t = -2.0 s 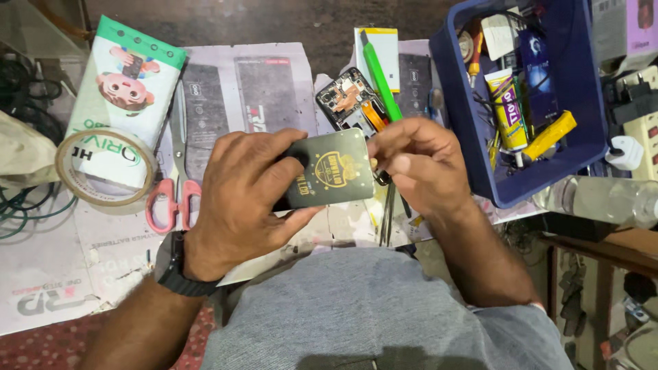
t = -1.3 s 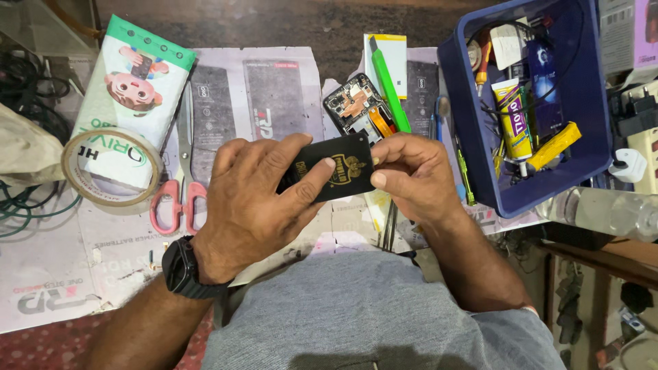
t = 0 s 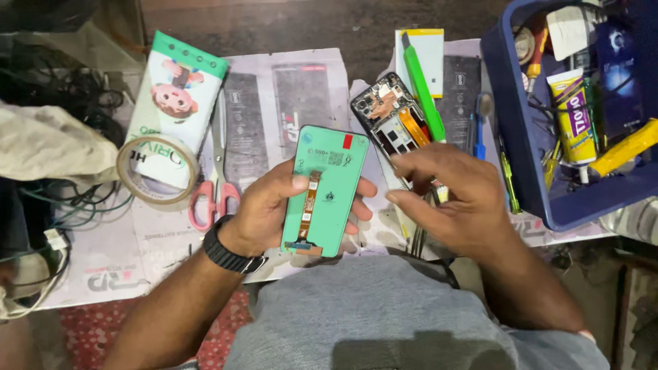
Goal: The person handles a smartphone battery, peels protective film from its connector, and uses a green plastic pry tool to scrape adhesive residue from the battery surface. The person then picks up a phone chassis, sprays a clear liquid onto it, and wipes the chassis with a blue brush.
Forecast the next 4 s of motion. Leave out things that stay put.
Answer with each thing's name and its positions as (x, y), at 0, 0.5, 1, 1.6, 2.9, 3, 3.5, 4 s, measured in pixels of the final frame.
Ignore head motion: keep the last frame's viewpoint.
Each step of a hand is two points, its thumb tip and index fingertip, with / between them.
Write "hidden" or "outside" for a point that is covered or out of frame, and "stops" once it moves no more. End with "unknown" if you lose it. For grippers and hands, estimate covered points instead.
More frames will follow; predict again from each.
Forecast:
green-backed phone display panel: (324, 191) (326, 201) (324, 200) (310, 189) (322, 198) (320, 197) stops
green utility knife: (424, 90) (424, 90) (424, 90) (424, 90) (453, 131) (460, 117) (478, 141) (426, 177)
left hand: (304, 177)/(354, 159) (309, 185)/(352, 171) (304, 167)/(351, 167) (292, 160)/(332, 133) (303, 156)/(354, 155) (301, 153)/(350, 154) (308, 161)/(347, 148) (311, 152)/(350, 147)
right hand: (394, 195)/(400, 162) (363, 186)/(369, 152) (378, 180)/(376, 150) (451, 225)/(460, 212) (489, 166)/(470, 139) (501, 171)/(473, 119) (480, 188)/(494, 132) (409, 179)/(416, 158)

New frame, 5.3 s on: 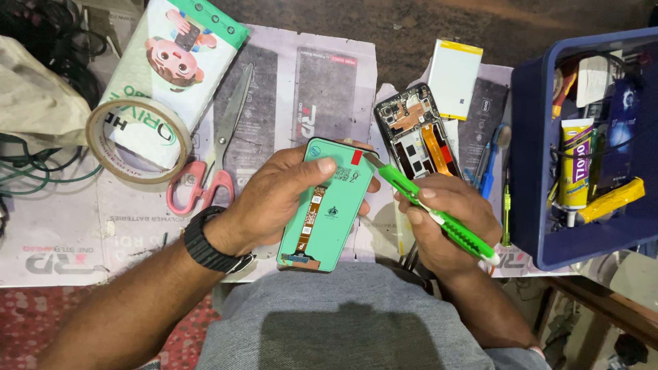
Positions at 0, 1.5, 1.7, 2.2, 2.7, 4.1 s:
green utility knife: (432, 208) (420, 223) (414, 223) (404, 224) (398, 224) (389, 226)
right hand: (410, 207)/(424, 192) (396, 217)/(403, 205) (393, 214)/(396, 207) (377, 219)/(383, 212) (371, 224)/(375, 217) (372, 232)/(368, 216)

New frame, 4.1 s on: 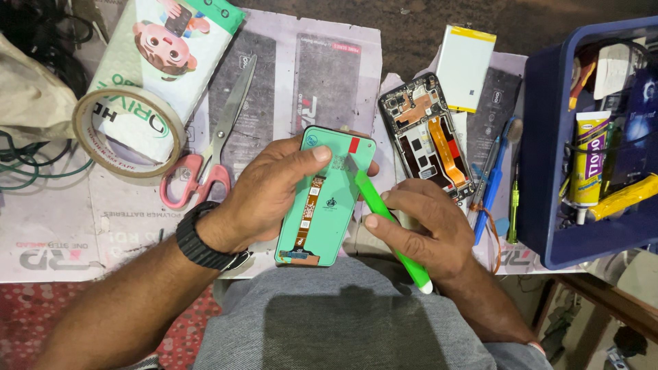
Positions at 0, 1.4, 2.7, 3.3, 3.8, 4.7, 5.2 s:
green-backed phone display panel: (324, 196) (324, 197) (323, 199) (322, 200) (321, 198) (317, 194) (319, 181)
green utility knife: (390, 226) (383, 225) (383, 230) (384, 230) (390, 240) (422, 194) (426, 171)
left hand: (324, 149)/(361, 152) (323, 148)/(360, 156) (333, 159)/(344, 158) (338, 159)/(335, 163) (338, 156)/(332, 162) (340, 164)/(311, 165) (341, 163)/(310, 155)
right hand: (373, 231)/(368, 215) (369, 227)/(360, 213) (372, 231)/(365, 223) (371, 235)/(364, 224) (378, 240)/(374, 231) (368, 176)/(407, 163) (373, 167)/(408, 141)

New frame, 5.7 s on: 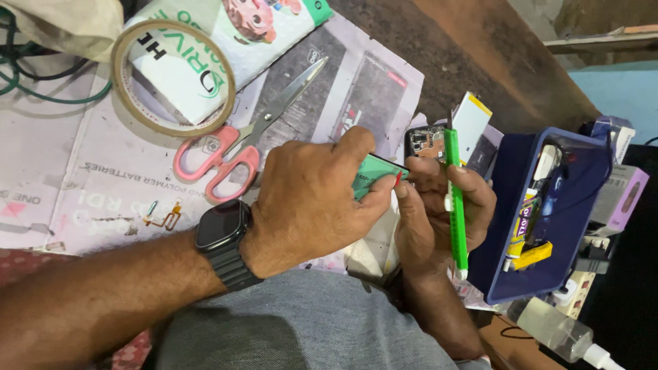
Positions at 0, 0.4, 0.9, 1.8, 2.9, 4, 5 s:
green-backed phone display panel: (368, 181) (367, 181) (367, 180) (365, 180) (350, 214) (355, 223) (347, 221)
green utility knife: (455, 198) (455, 198) (452, 198) (451, 197) (435, 209) (463, 202) (451, 200)
left hand: (394, 182)/(361, 162) (394, 182)/(364, 158) (392, 182)/(363, 155) (389, 183)/(361, 152) (377, 190)/(360, 172) (377, 181)/(377, 173) (367, 176)/(366, 171)
right hand: (403, 187)/(451, 177) (404, 186)/(451, 174) (402, 185)/(451, 172) (400, 186)/(447, 173) (387, 188)/(423, 184) (405, 192)/(448, 178) (400, 191)/(439, 173)

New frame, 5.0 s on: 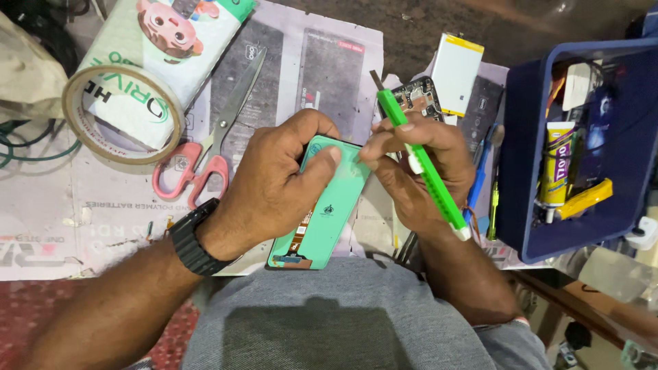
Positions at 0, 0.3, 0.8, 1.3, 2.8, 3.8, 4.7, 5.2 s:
green-backed phone display panel: (320, 202) (320, 200) (318, 204) (321, 200) (324, 195) (338, 202) (348, 199) (345, 196)
green utility knife: (421, 159) (419, 158) (457, 154) (426, 148) (488, 171) stops
left hand: (331, 153)/(332, 148) (340, 149)/(332, 147) (332, 142)/(325, 148) (314, 148)/(327, 145) (316, 143)/(319, 138) (335, 148)/(331, 144) (339, 150)/(339, 143) (339, 148)/(338, 139)
right hand: (374, 160)/(402, 133) (365, 164)/(399, 127) (426, 166)/(434, 127) (374, 163)/(403, 115) (486, 175)/(483, 149) (363, 147)/(357, 140) (391, 171)/(376, 154) (399, 162)/(381, 152)

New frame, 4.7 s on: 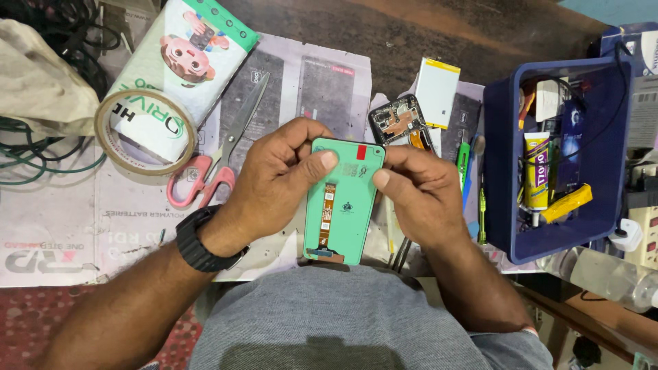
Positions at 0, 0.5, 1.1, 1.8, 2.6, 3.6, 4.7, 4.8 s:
green-backed phone display panel: (343, 201) (341, 200) (343, 198) (349, 197) (350, 195) (352, 176) (336, 121) (344, 117)
left hand: (334, 157)/(333, 152) (333, 156)/(333, 149) (331, 149)/(337, 151) (320, 145)/(339, 152) (320, 146)/(337, 153) (326, 148)/(335, 146) (300, 108)/(315, 93) (304, 125)/(318, 97)
right hand: (381, 176)/(367, 161) (388, 168)/(371, 160) (384, 169)/(372, 158) (391, 169)/(379, 159) (390, 166)/(379, 156) (394, 155)/(382, 143) (371, 187)/(358, 162) (378, 181)/(367, 158)

